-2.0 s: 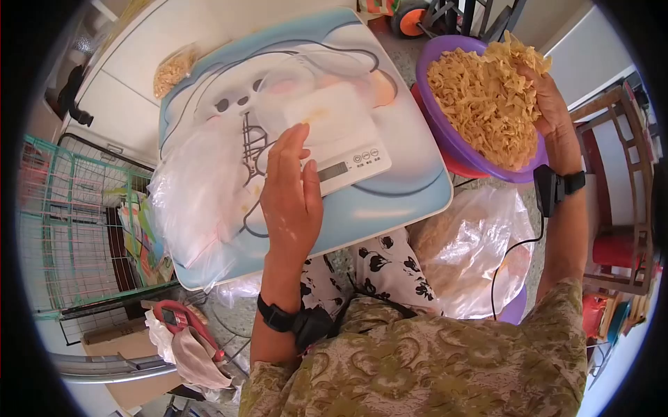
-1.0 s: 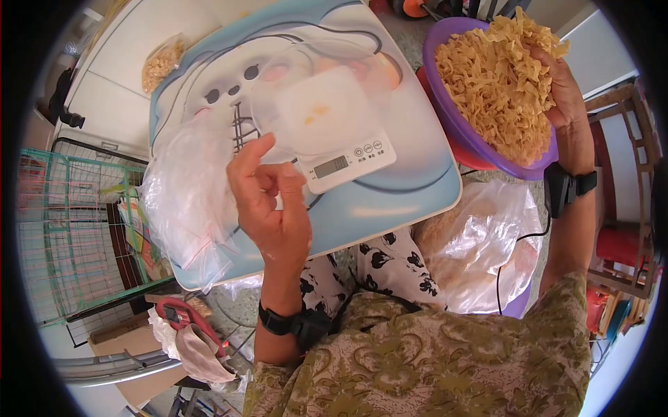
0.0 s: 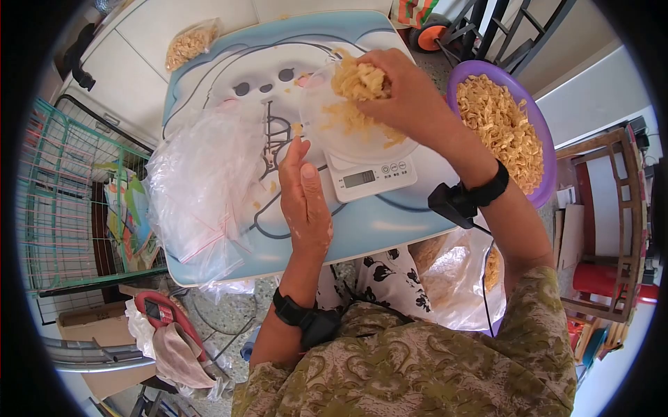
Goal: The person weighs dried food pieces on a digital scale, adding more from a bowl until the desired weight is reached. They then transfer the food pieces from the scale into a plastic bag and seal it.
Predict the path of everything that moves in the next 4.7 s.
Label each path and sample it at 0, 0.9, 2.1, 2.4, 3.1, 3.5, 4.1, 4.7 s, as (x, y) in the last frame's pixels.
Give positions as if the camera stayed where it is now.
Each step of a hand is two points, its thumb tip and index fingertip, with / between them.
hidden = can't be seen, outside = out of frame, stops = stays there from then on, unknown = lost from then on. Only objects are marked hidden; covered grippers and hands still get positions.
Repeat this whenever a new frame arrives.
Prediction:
large handful of dried yellow food strips: (358, 89) (365, 112) stops
right hand: (366, 101)/(363, 61) (395, 68)/(377, 46) (428, 165)/(428, 128) (430, 159)/(428, 127) (485, 119)/(481, 100) (509, 110)/(517, 94) (498, 132)/(500, 121) (509, 134)/(506, 126)

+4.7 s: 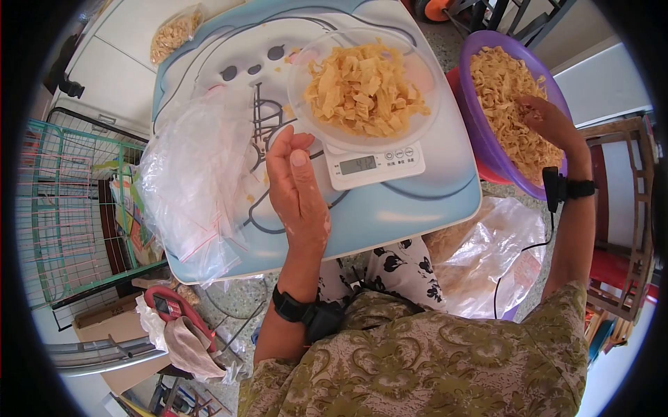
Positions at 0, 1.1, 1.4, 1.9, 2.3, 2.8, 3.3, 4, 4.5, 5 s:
small bunch of dried yellow food strips: hidden (559, 82) (554, 98) (565, 81) (574, 54) (389, 9) outside (461, 26) (424, 39) hidden
right hand: (530, 113)/(526, 104) (572, 87)/(566, 79) (568, 95)/(567, 88) (582, 89)/(578, 80) (597, 62)/(585, 43) (428, 10)/outside (448, 44)/(426, 22) (506, 40)/(483, 11) (465, 18)/outside (383, 40)/(368, 9)

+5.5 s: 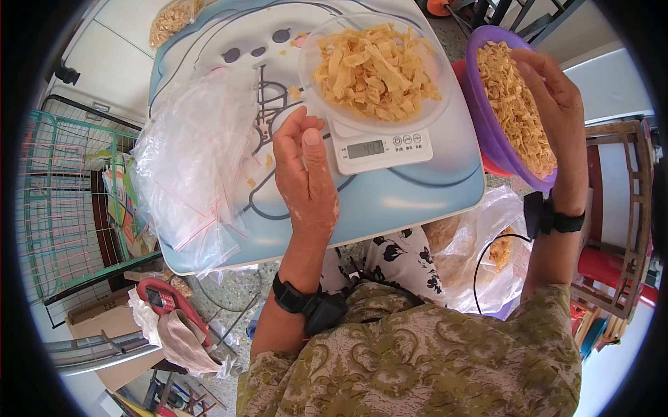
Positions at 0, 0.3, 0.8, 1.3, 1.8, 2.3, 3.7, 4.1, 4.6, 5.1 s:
pinch of dried yellow food strips: hidden hidden (514, 82) (539, 85) (496, 31) (349, 18) (349, 18) (349, 18) (349, 18) (354, 9)
right hand: (528, 69)/(520, 53) (519, 93)/(519, 70) (523, 90)/(524, 79) (545, 91)/(549, 91) (523, 39)/(507, 33) (458, 7)/outside (463, 125)/(457, 119) (504, 71)/(492, 58) outside outside

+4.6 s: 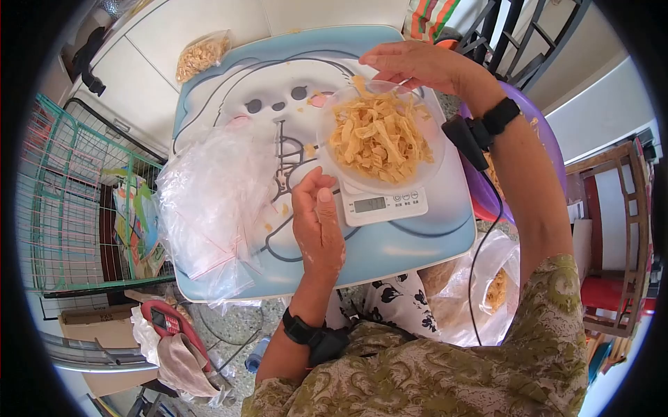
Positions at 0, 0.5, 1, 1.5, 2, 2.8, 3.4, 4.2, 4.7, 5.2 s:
pinch of dried yellow food strips: (359, 84) (364, 82) (384, 100) hidden hidden hidden hidden hidden hidden hidden
pinch of dried yellow food strips: hidden hidden hidden hidden hidden (500, 148) (527, 144) (448, 99) (366, 118) hidden
right hand: (374, 57)/(367, 63) (362, 65)/(355, 61) (381, 78)/(379, 76) (533, 112)/(529, 105) (497, 164)/(491, 132) (511, 149)/(512, 140) (530, 138)/(528, 135) (472, 91)/(462, 83) (392, 117)/(383, 101) (480, 147)/(471, 128)

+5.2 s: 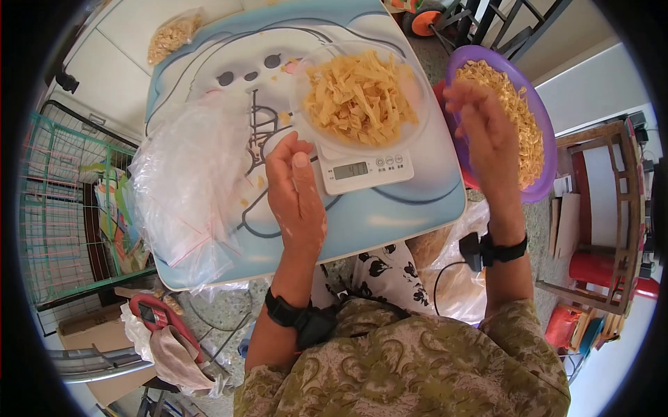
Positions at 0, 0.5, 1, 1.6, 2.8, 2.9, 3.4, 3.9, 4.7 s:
small clump of dried yellow food strips: hidden hidden hidden hidden (518, 138) (523, 136) (533, 116) (483, 82) (366, 68)
right hand: (469, 105)/(458, 85) (446, 152)/(437, 141) (444, 153)/(437, 141) (436, 153)/(433, 144) (525, 132)/(528, 126) (531, 129)/(534, 125) (544, 117)/(542, 113) (518, 73)/(513, 66) (401, 56)/(406, 34)

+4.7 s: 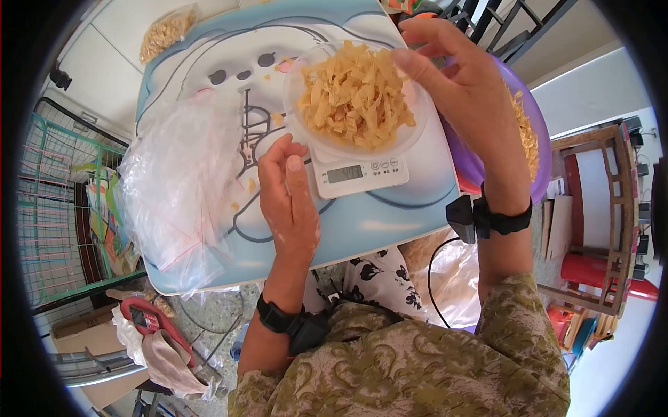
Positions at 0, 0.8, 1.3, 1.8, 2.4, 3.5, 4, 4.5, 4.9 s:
right hand: (400, 57)/(406, 35) (439, 155)/(435, 153) (436, 155)/(435, 153) (433, 156)/(433, 152) (449, 114)/(455, 103) (419, 61)/(420, 48) (463, 35)/(460, 32) (463, 42)/(457, 37) (465, 44)/(461, 39)

